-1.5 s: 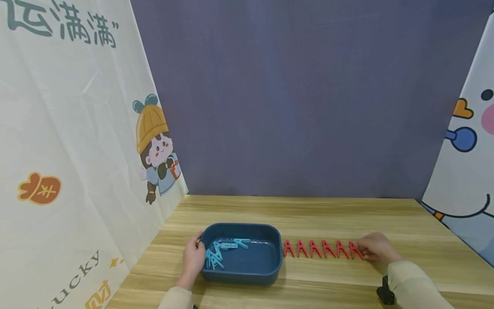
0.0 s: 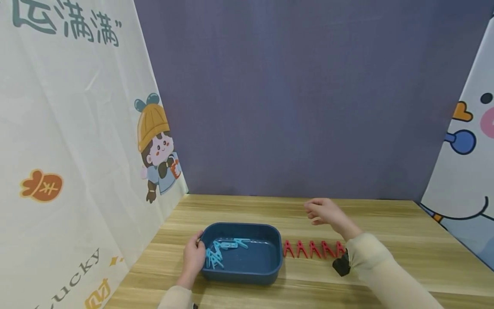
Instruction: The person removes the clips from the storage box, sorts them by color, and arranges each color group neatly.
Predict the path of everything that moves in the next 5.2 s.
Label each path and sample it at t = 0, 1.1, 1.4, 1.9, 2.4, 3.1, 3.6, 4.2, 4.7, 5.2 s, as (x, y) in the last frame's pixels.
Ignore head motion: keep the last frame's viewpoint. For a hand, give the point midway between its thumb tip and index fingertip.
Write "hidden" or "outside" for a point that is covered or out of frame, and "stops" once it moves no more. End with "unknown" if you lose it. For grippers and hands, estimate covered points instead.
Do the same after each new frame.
right hand: (307, 206) (280, 204) (274, 205) (262, 211) (249, 220) (235, 231) (225, 242) (217, 253) (212, 259) (207, 268)

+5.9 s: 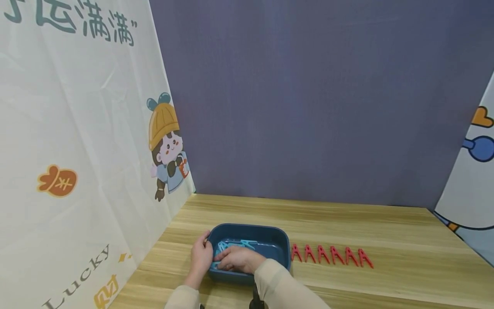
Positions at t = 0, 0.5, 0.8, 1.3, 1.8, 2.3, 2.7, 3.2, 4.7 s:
light blue clothespin: hidden (217, 262) (219, 262) (225, 256) (238, 242) (257, 233) (268, 229) (279, 229) (300, 257)
right hand: (216, 269) (215, 263) (219, 266) (231, 255) (244, 241) (261, 236) (272, 234) (283, 236) (305, 265)

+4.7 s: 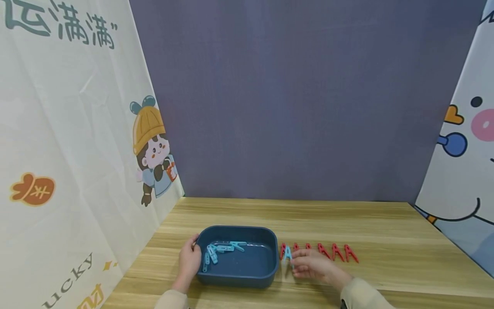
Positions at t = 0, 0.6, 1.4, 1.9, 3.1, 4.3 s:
light blue clothespin: (288, 255) (287, 269) stops
right hand: (292, 263) (292, 272) (293, 273) (293, 274) (266, 226) (228, 237)

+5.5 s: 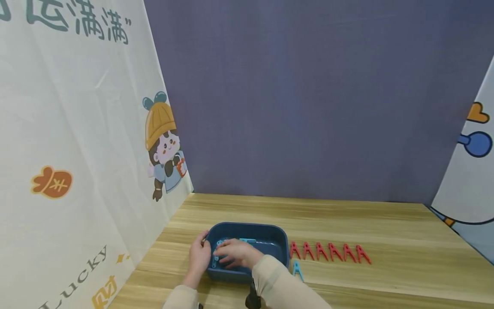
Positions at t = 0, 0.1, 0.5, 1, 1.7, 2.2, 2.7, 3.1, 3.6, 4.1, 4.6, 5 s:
light blue clothespin: (215, 260) (215, 260) (215, 259) (215, 257) (232, 241) (240, 236) (252, 231) (262, 228) (274, 226) (284, 226) (291, 229) (298, 235)
right hand: (216, 254) (214, 256) (210, 257) (215, 259) (234, 239) (242, 233) (255, 228) (264, 227) (277, 228) (288, 228) (294, 230) (301, 236)

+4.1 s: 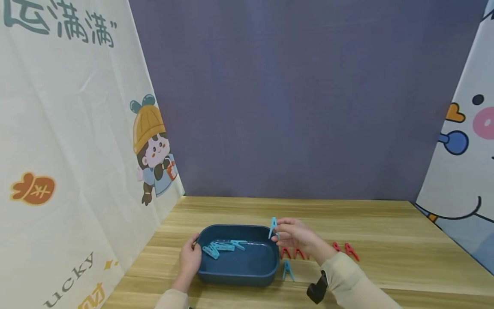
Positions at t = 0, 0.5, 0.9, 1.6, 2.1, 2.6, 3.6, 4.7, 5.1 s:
light blue clothespin: (273, 227) (281, 229) (288, 235) (297, 245) (299, 251) (300, 261) (302, 271) stops
right hand: (277, 228) (284, 230) (291, 236) (299, 245) (302, 253) (304, 261) (307, 270) (291, 233) (278, 227)

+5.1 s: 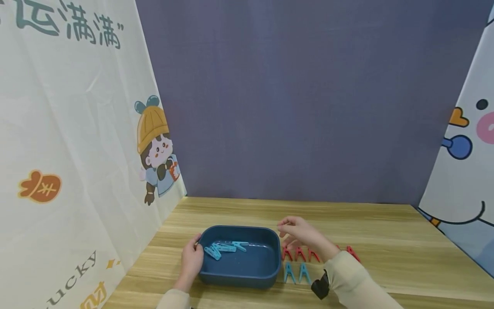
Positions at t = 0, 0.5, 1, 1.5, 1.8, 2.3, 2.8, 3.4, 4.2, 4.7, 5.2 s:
light blue clothespin: (240, 245) (240, 245) (240, 245) (240, 245) (240, 245) (240, 245) (240, 245) (240, 245) (241, 248) (240, 248) (239, 234)
right hand: (280, 228) (269, 225) (257, 226) (249, 230) (245, 231) (238, 232) (237, 238) (236, 243) (240, 246) (239, 244) (239, 234)

